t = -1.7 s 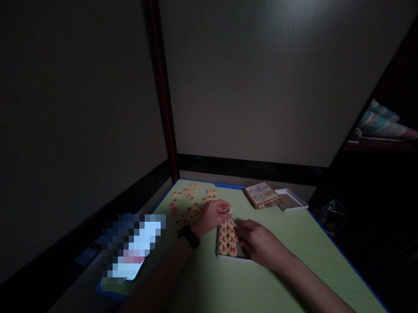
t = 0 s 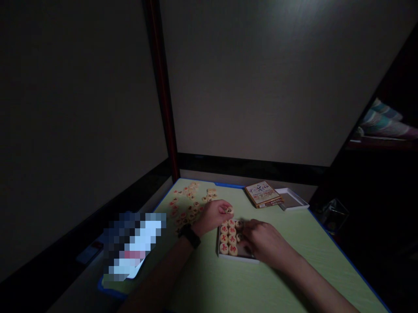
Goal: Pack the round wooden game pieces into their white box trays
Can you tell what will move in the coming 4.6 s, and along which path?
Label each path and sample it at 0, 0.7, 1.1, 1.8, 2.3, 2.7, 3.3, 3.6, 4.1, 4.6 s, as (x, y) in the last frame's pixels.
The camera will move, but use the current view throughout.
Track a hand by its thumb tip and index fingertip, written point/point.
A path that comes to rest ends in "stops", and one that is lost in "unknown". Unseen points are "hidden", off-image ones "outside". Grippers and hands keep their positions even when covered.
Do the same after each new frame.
round wooden game piece: (230, 210) (230, 211) (233, 214) (239, 229) (238, 234) stops
left hand: (232, 216)/(232, 210) (232, 219)/(232, 210) (235, 222)/(233, 211) (236, 214)/(233, 209) (235, 214)/(234, 211) (235, 214)/(234, 213) (235, 214)/(234, 213) (230, 208)/(230, 207) (221, 199)/(220, 198) (184, 184)/(184, 181)
right hand: (243, 240)/(244, 241) (248, 236)/(245, 238) (247, 228)/(242, 228) (244, 233)/(243, 235) (244, 237)/(238, 232) (244, 237)/(238, 233) (245, 238)/(238, 231) (245, 237)/(237, 229) (248, 237)/(245, 233) (246, 236)/(241, 232)

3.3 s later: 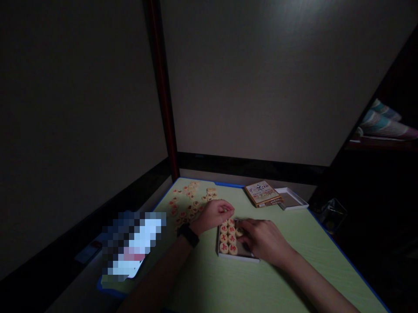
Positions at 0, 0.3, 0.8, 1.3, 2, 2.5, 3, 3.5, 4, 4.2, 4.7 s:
left hand: (235, 213)/(234, 212) (230, 207)/(230, 207) (221, 198)/(220, 198) (183, 184)/(184, 180) (193, 188)/(195, 185) (193, 187)/(195, 185) (195, 186)/(196, 189) (195, 189)/(200, 192) (176, 229)/(182, 225) (179, 231)/(184, 228) (185, 230)/(187, 230)
right hand: (245, 237)/(238, 230) (245, 236)/(237, 228) (248, 236)/(245, 233) (246, 236)/(241, 231) (246, 236)/(239, 231) (245, 235)/(242, 232) (248, 213)/(252, 227) (252, 207)/(252, 218) (249, 210)/(249, 219) stops

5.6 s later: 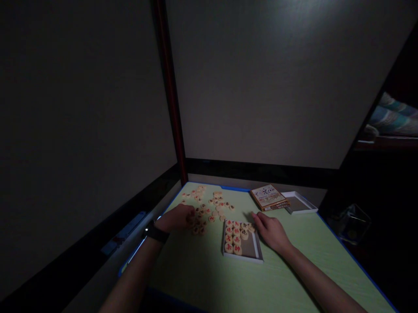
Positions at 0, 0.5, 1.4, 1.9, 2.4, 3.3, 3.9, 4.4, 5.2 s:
round wooden game piece: hidden hidden hidden hidden hidden (250, 215) (254, 227) (252, 238) hidden
left hand: (187, 224)/(192, 221) (194, 210)/(200, 210) (196, 208)/(200, 208) (226, 205)/(229, 204) (233, 210)/(233, 208) (253, 220)/(255, 215) (237, 211)/(238, 205) (239, 217)/(241, 211) (240, 218)/(242, 213)
right hand: (252, 214)/(255, 226) (253, 214)/(256, 225) (253, 214)/(255, 226) (253, 213)/(256, 226) (253, 213)/(255, 226) (253, 212)/(250, 212) (254, 234)/(250, 230) (258, 241)/(254, 241) (256, 240)/(253, 238)

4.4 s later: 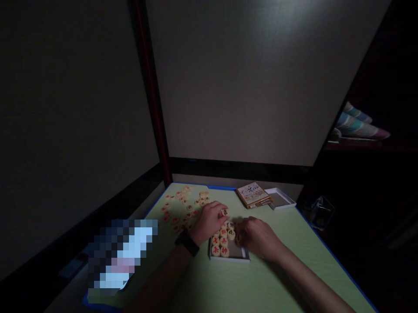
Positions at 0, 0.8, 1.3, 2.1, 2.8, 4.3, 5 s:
round wooden game piece: (225, 211) (225, 212) (226, 214) (231, 227) (230, 226) (239, 233) (239, 233)
round wooden game piece: hidden hidden hidden hidden hidden (204, 215) (205, 202)
left hand: (226, 216)/(228, 211) (226, 218)/(229, 213) (228, 219)/(231, 213) (236, 240)/(238, 226) (232, 238)/(236, 226) (202, 219)/(204, 215) (207, 206)/(209, 200)
right hand: (245, 240)/(241, 240) (242, 238)/(240, 237) (243, 238)/(239, 233) (244, 231)/(241, 229) (245, 233)/(240, 233) (243, 221)/(239, 224) (241, 221)/(238, 225)

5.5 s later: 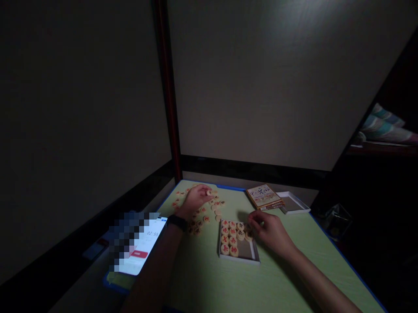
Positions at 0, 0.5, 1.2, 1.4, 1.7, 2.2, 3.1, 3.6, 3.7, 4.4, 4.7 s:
round wooden game piece: (209, 193) (191, 181) (190, 181) (191, 180) (194, 181) (212, 192) (224, 200) (233, 207) (237, 216) (244, 237) (242, 242)
round wooden game piece: hidden hidden hidden (191, 229) (191, 231) (235, 225) (240, 235) (240, 244) (240, 244) hidden hidden
left hand: (212, 198)/(209, 192) (196, 182)/(190, 179) (195, 182)/(190, 177) (196, 182)/(190, 177) (198, 183)/(193, 178) (215, 194)/(214, 189) (225, 204)/(226, 200) (236, 214)/(234, 207) (239, 220)/(239, 216) (242, 218)/(242, 215) (234, 207)/(234, 208)
right hand: (252, 220)/(248, 223) (220, 211)/(218, 210) (208, 214)/(207, 213) (195, 233)/(191, 229) (191, 237)/(188, 233) (237, 228)/(233, 227) (246, 248)/(240, 243) (247, 239)/(241, 234) (248, 233)/(242, 223) (244, 241)/(240, 234) (243, 249)/(240, 241)

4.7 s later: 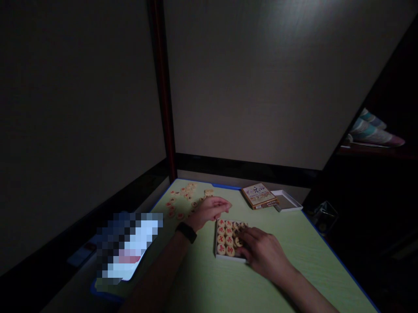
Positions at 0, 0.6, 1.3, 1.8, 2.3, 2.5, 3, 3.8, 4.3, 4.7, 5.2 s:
round wooden game piece: hidden hidden hidden (193, 230) (193, 230) (193, 230) (193, 230) hidden hidden (193, 227) (242, 221)
left hand: (231, 207)/(230, 207) (231, 205)/(229, 206) (226, 202)/(227, 202) (204, 188)/(206, 186) (182, 212)/(180, 211) (187, 223)/(185, 222) unknown
right hand: (239, 248)/(236, 240) (240, 249)/(232, 235) (243, 243)/(236, 231) (253, 221)/(250, 219) (255, 219)/(252, 219) (255, 220)/(251, 219) (256, 220)/(252, 220) (255, 221)/(251, 220) (254, 221)/(250, 220) (255, 222)/(251, 220) (252, 225)/(244, 216)

